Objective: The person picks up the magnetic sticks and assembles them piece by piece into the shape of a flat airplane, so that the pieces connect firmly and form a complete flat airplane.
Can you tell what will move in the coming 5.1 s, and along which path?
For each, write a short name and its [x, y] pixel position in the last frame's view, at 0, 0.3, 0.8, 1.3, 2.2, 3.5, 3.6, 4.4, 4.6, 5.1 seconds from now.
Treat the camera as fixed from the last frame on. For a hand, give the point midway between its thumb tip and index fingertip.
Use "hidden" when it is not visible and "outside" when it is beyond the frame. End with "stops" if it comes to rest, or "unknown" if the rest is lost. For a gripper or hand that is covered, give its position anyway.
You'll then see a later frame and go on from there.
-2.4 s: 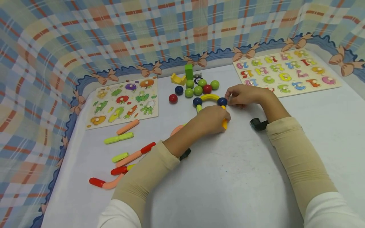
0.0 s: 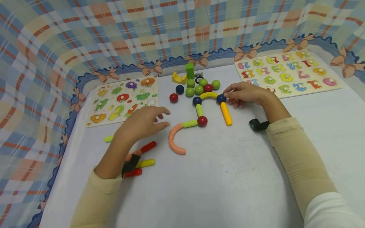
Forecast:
green magnetic ball: [216, 84] [216, 84] [216, 84] [216, 84] [221, 86] [231, 128] stops
short lime magnetic stick: [127, 134] [127, 134] [128, 132] [129, 132] hidden [130, 134] [129, 134] [129, 125] [130, 123] [186, 118]
left hand: [171, 121] [130, 133] [131, 134] [132, 134] [147, 129] [135, 135] [134, 135] [133, 127] [135, 125] [186, 119]
right hand: [225, 95] [224, 95] [225, 95] [224, 95] [220, 88] [225, 132] [225, 132] [225, 131] [224, 124] [229, 120]

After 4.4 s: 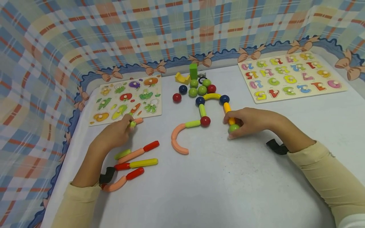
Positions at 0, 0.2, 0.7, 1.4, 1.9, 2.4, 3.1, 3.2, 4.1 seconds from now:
long orange-yellow magnetic stick: [229, 113] [229, 113] [229, 113] [230, 112] [229, 107] [224, 105] stops
green magnetic ball: [234, 129] [234, 129] [235, 130] [237, 127] [236, 121] [231, 120] stops
short lime magnetic stick: [132, 125] [133, 123] [189, 118] [220, 120] [219, 120] stops
left hand: [136, 126] [138, 124] [189, 120] [220, 122] [220, 122] [220, 122] [214, 121] [206, 121] [138, 167]
right hand: [228, 131] [228, 125] [233, 121] [233, 120] [232, 114] [228, 113] stops

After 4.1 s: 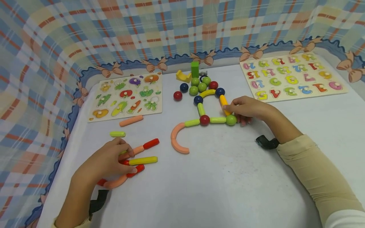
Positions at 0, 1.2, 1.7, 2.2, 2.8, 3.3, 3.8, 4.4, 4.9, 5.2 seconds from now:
short red magnetic stick: [137, 170] [140, 157] [157, 149] [196, 150] [197, 152] [199, 151] [202, 151] [195, 151] stops
red magnetic ball: [213, 85] [213, 85] [213, 85] [213, 85] [213, 85] [213, 85] [213, 85] [213, 85] [214, 83] [220, 80]
long yellow magnetic stick: [143, 161] [146, 144] [145, 146] stops
left hand: [138, 165] [143, 158] [159, 152] [196, 151] [195, 154] [195, 154] [205, 154] [194, 153] stops
right hand: [228, 112] [228, 112] [229, 111] [229, 110] [231, 104] [219, 85] [225, 82] [218, 82] [213, 80] [217, 82]

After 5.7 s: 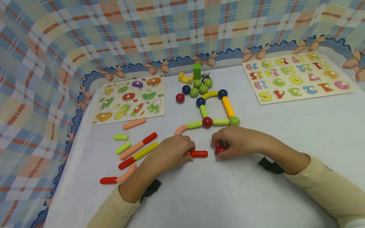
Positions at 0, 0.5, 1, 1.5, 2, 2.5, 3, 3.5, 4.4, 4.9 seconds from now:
short red magnetic stick: [127, 163] [127, 163] [127, 163] [127, 163] [130, 160] [131, 159] [136, 155] [157, 152] [218, 162] [216, 163]
long yellow magnetic stick: [146, 151] [146, 151] [146, 151] [146, 151] [146, 144] [146, 144] [149, 140] [165, 146] [163, 152] [163, 152]
left hand: [195, 157] [196, 157] [174, 148] [134, 171] [134, 164] [137, 162] [143, 152] [169, 150] [221, 170] [218, 159]
right hand: [216, 153] [210, 157] [224, 138] [231, 125] [232, 124] [232, 123] [232, 123] [232, 124] [231, 124] [233, 112]

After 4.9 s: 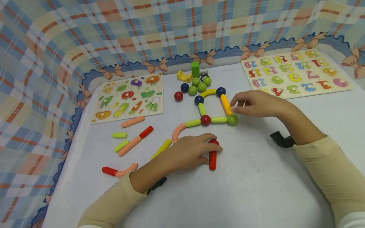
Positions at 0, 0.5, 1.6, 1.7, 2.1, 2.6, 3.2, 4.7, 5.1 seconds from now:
green magnetic ball: [206, 82] [206, 82] [244, 106] [244, 123] [235, 162] [222, 179] [219, 177] stops
left hand: [215, 156] [214, 160] [215, 162] [216, 161] [214, 157] [215, 158] [216, 157] [135, 146] [133, 156]
right hand: [231, 110] [213, 82] [238, 108] [239, 123] [233, 164] [224, 182] [233, 181] stops

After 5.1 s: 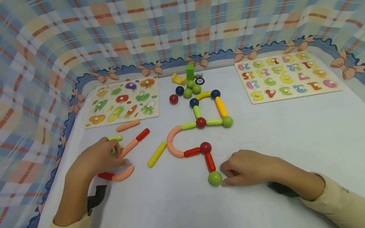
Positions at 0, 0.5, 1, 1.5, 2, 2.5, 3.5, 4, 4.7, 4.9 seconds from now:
curved pink magnetic stick: [124, 175] [125, 164] [137, 161] [225, 172] [231, 172] [232, 177] [232, 179] stops
left hand: [129, 160] [129, 164] [144, 165] [219, 177] [227, 176] [225, 181] [225, 186] [226, 186] [159, 155] [160, 157]
right hand: [230, 182] [229, 181] [231, 179] [239, 162] [240, 158] [239, 158] [237, 153] stops

